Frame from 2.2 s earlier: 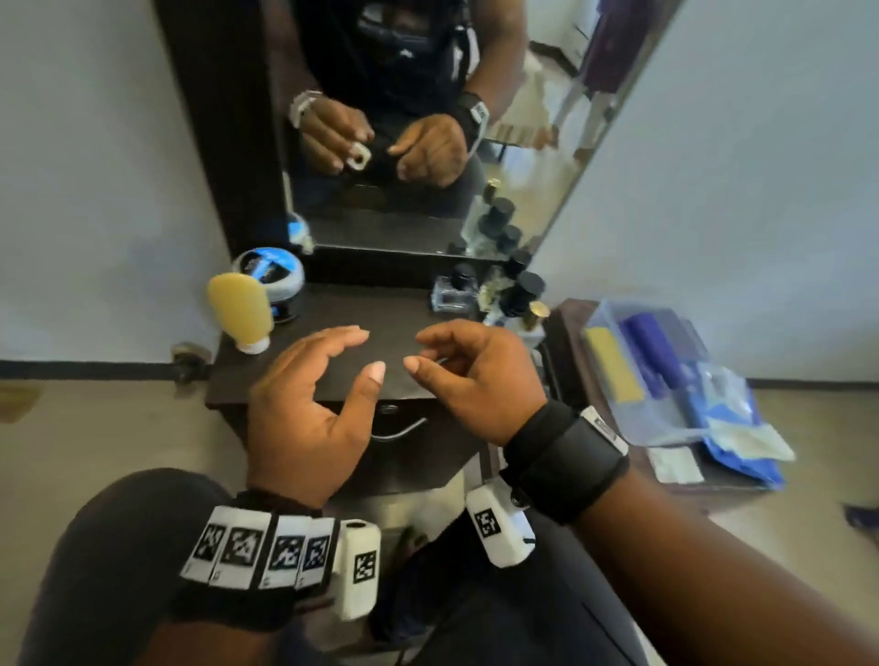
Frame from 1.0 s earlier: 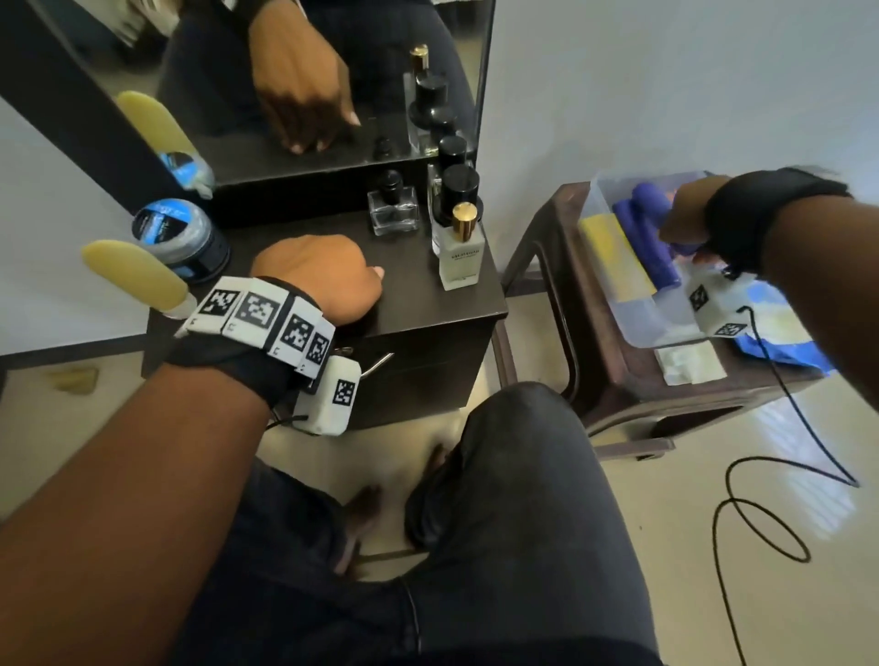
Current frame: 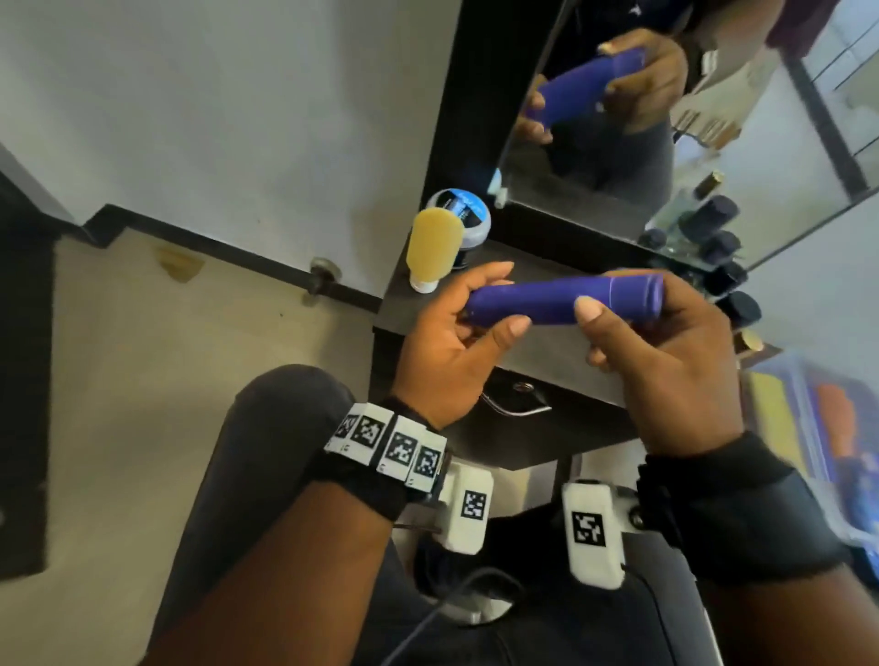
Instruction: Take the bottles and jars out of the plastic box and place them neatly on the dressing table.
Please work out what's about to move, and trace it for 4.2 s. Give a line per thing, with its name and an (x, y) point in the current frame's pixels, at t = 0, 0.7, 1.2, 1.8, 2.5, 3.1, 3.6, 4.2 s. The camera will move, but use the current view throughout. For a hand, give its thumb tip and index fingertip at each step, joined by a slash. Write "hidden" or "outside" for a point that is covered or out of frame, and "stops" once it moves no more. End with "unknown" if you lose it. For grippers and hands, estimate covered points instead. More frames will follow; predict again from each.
blue plastic bottle: (563, 299) (523, 215) (535, 205) stops
blue plastic bottle: (830, 432) (830, 432) (830, 432) (830, 432) (828, 419) outside (687, 399) (516, 267)
left hand: (521, 322)/(504, 269) (500, 300)/(486, 280) (546, 352)/(519, 319) (603, 382)/(561, 356) (604, 379)/(566, 355) (612, 400)/(574, 339) (609, 428)/(579, 311) (504, 336)/(472, 281)
right hand: (591, 302)/(590, 294) (511, 225)/(523, 226) (582, 281)/(595, 279) (868, 412)/(876, 422) (815, 449)/(830, 431) outside (772, 372)/(745, 378) (497, 278)/(506, 268)

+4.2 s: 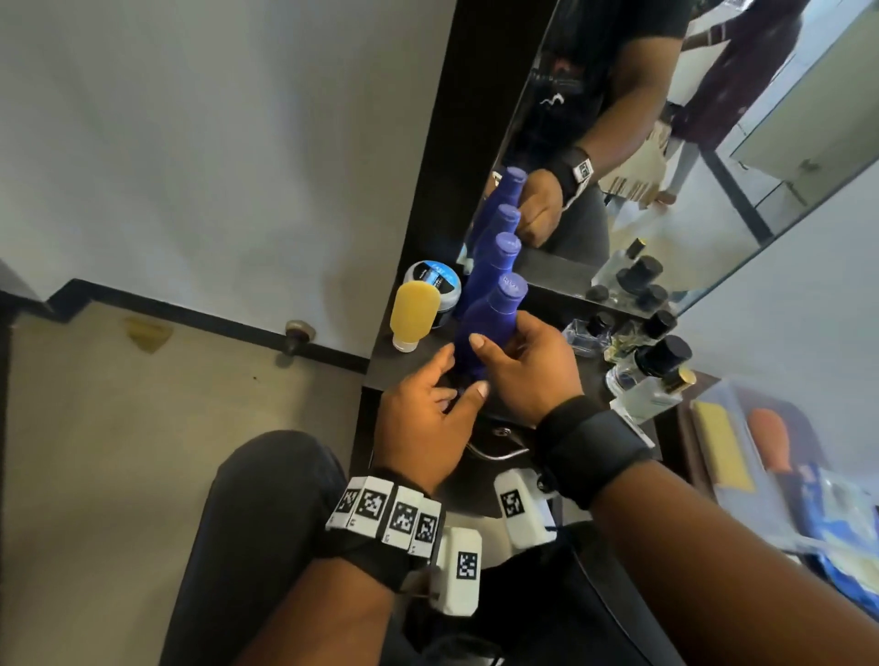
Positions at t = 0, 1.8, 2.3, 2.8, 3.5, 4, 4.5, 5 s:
blue plastic bottle: (489, 327) (480, 305) stops
flat yellow bottle: (721, 445) (721, 432) (683, 419) (590, 389) (442, 358) (430, 341) (428, 336) (423, 333)
left hand: (484, 387)/(451, 340) (582, 437)/(553, 414) (612, 426)/(571, 396) (520, 396)/(488, 331) (417, 379)/(422, 355) (421, 379)/(412, 343) (391, 368)/(398, 347) (379, 366)/(388, 345)
right hand: (473, 337)/(480, 327) (741, 464)/(747, 449) unknown

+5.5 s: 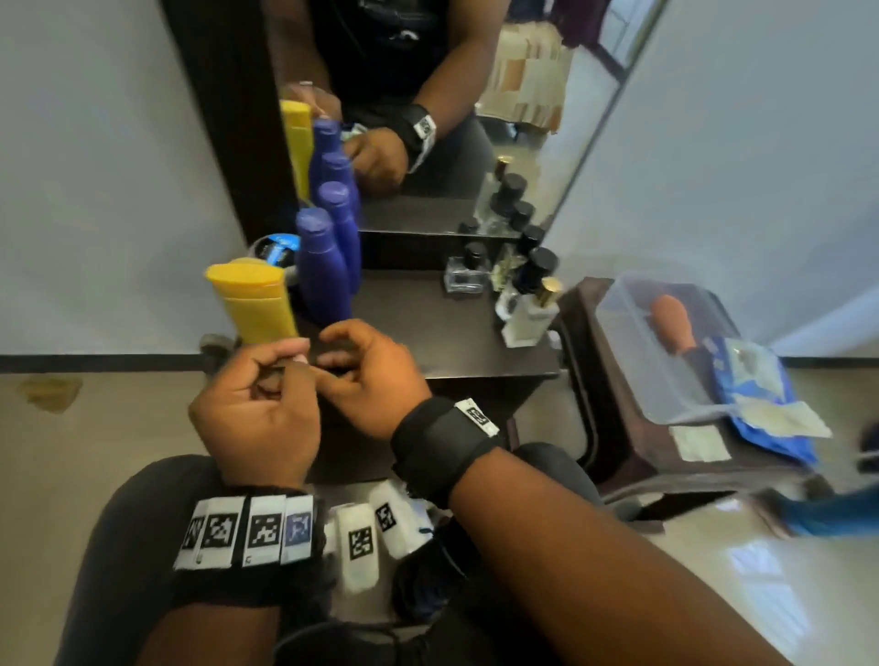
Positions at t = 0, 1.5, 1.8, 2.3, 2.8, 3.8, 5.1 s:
peach squeeze bottle: (672, 323) (664, 304) (666, 304) (675, 307) (659, 358) (410, 338) (367, 319)
left hand: (290, 360)/(296, 343) (519, 406)/(475, 383) (517, 408)/(474, 380) (518, 404)/(473, 382) (521, 404)/(478, 384) (408, 370)/(401, 333) (374, 367)/(344, 325)
right hand: (304, 383)/(316, 349) (627, 347)/(650, 316) (634, 342)/(655, 336) (638, 334)/(655, 335) (672, 376)/(659, 343) (400, 351)/(415, 297) (380, 358)/(372, 319)

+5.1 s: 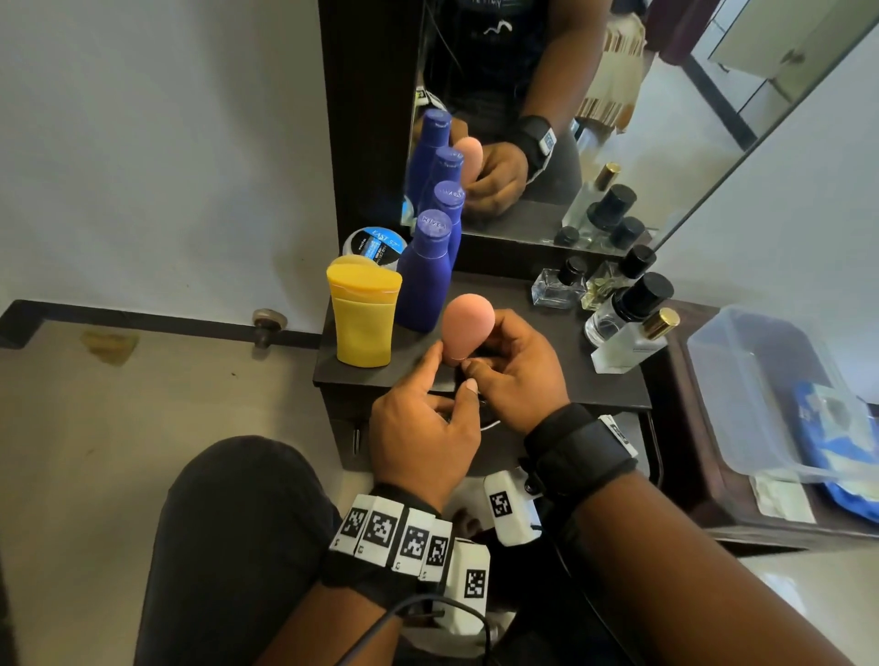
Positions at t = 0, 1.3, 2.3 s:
peach squeeze bottle: (464, 327) (441, 323) (420, 326)
left hand: (473, 381)/(440, 330) (465, 383)/(423, 342) (488, 429)/(451, 365)
right hand: (467, 367)/(466, 326) (447, 361)/(440, 324) (444, 369)/(434, 357)

